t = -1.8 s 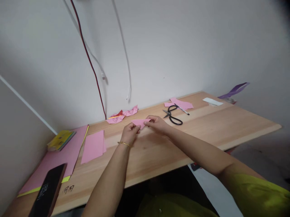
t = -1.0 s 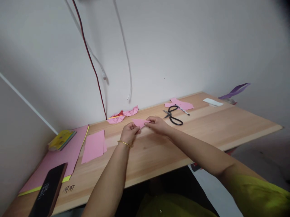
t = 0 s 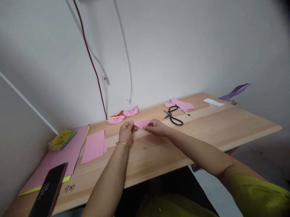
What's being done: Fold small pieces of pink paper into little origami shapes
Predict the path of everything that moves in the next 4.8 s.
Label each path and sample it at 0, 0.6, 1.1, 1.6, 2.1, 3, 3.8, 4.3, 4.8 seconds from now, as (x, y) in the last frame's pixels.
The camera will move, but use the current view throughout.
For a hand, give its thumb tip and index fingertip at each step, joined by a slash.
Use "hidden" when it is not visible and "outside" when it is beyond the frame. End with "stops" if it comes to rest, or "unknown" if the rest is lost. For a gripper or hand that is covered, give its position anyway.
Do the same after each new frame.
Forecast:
small folded pink paper triangle: (142, 124) (143, 125) (141, 125) (143, 127) (134, 124) (143, 127) (141, 127) (143, 124) (139, 123)
left hand: (134, 121)/(134, 125) (141, 125)/(140, 125) (137, 123)/(137, 123) (141, 124)/(142, 125) (130, 121)/(130, 122) (140, 124)/(140, 120) (133, 128)/(134, 129) (136, 124)/(135, 122) (132, 122)/(131, 124)
right hand: (144, 129)/(142, 128) (143, 129)/(142, 128) (147, 122)/(146, 123) (148, 126)/(146, 126) (153, 119)/(152, 120) (146, 123)/(146, 125) (148, 123)/(149, 125) (151, 120)/(152, 122) (151, 116)/(148, 118)

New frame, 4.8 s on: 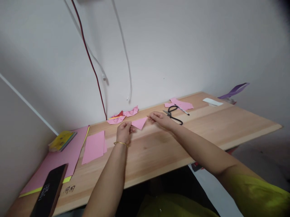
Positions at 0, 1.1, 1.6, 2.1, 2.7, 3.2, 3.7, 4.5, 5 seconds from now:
left hand: (132, 122)/(131, 125) (143, 127)/(141, 129) (141, 125)/(138, 129) (130, 120)/(131, 124) (137, 122)/(135, 123) (141, 123)/(141, 125) (136, 122)/(135, 125) (144, 127)/(141, 129) (143, 128)/(141, 129)
right hand: (151, 116)/(148, 118) (146, 123)/(147, 124) (144, 128)/(143, 129) (145, 128)/(144, 129) (145, 126)/(143, 120) (144, 125)/(145, 126) (146, 124)/(148, 126) (146, 122)/(148, 125) (147, 122)/(147, 120)

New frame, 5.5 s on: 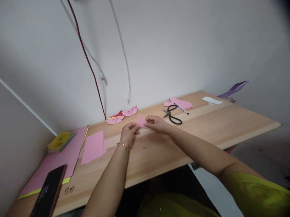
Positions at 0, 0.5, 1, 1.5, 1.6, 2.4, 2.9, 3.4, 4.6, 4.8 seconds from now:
small folded pink paper triangle: (141, 122) (145, 126) (140, 122) (142, 122) (142, 122) (142, 123) (142, 125) (141, 126) (140, 123) (143, 126)
left hand: (140, 125)/(138, 126) (141, 129)/(141, 124) (140, 127)/(137, 126) (142, 126)/(140, 126) (142, 125)/(140, 127) (139, 124)/(138, 126) (138, 124)/(139, 126) (140, 125)/(140, 127) (134, 122)/(135, 126) (138, 123)/(138, 127)
right hand: (145, 125)/(145, 125) (147, 122)/(144, 122) (144, 124)/(142, 121) (143, 127)/(140, 125) (143, 127)/(140, 125) (143, 128)/(141, 128) (145, 121)/(144, 124) (145, 123)/(142, 121) (149, 119)/(149, 121) (145, 125)/(145, 126)

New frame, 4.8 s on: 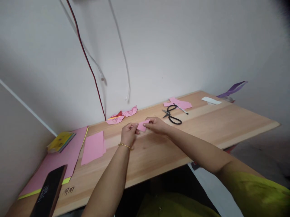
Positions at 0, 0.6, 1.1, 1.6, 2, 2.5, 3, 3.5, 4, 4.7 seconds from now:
left hand: (138, 123)/(138, 127) (144, 127)/(143, 130) (142, 127)/(140, 130) (142, 126)/(140, 129) (141, 126)/(140, 129) (136, 124)/(135, 126) (139, 126)/(138, 126) (139, 125)/(138, 126) (140, 128)/(140, 125) (138, 125)/(136, 125)
right hand: (144, 125)/(145, 126) (145, 122)/(148, 124) (149, 115)/(151, 118) (144, 124)/(145, 126) (143, 127)/(141, 127) (143, 128)/(140, 128) (144, 126)/(144, 128) (145, 123)/(146, 124) (146, 121)/(143, 115) (144, 125)/(146, 126)

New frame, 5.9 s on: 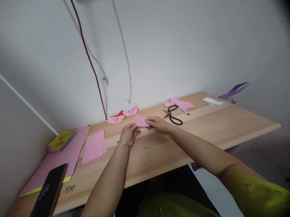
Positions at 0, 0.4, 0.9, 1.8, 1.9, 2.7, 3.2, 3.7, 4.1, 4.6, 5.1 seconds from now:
small folded pink paper triangle: (140, 122) (144, 126) (145, 128) (143, 117) (142, 117) (135, 124) (136, 125) (139, 124) (138, 125) (140, 124) (140, 126)
left hand: (138, 125)/(136, 125) (140, 126)/(139, 126) (139, 123)/(142, 127) (136, 122)/(138, 122) (138, 123)/(139, 122) unknown
right hand: (147, 122)/(146, 125) (147, 127)/(143, 114) (147, 125)/(148, 127) (146, 121)/(149, 125) (145, 122)/(149, 126) (144, 130)/(138, 127) (142, 130)/(142, 129) (143, 124)/(145, 125) (143, 125)/(146, 125) (145, 124)/(143, 121) (146, 124)/(143, 124)

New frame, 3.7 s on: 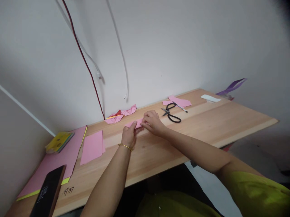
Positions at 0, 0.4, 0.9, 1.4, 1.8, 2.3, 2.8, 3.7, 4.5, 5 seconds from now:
left hand: (137, 122)/(140, 122) (141, 124)/(142, 122) (141, 124)/(142, 124) (142, 125)/(142, 127) (141, 125)/(142, 127) (143, 127)/(143, 130) (145, 129)/(142, 125) (143, 127)/(142, 127) (144, 128)/(142, 129) (139, 124)/(137, 125)
right hand: (141, 124)/(143, 124) (141, 124)/(144, 124) (142, 123)/(141, 120) (144, 123)/(141, 123) (144, 123)/(141, 124) (144, 125)/(143, 125) (142, 123)/(143, 125) (143, 123)/(143, 124) (144, 124)/(143, 124) (144, 117)/(145, 122)

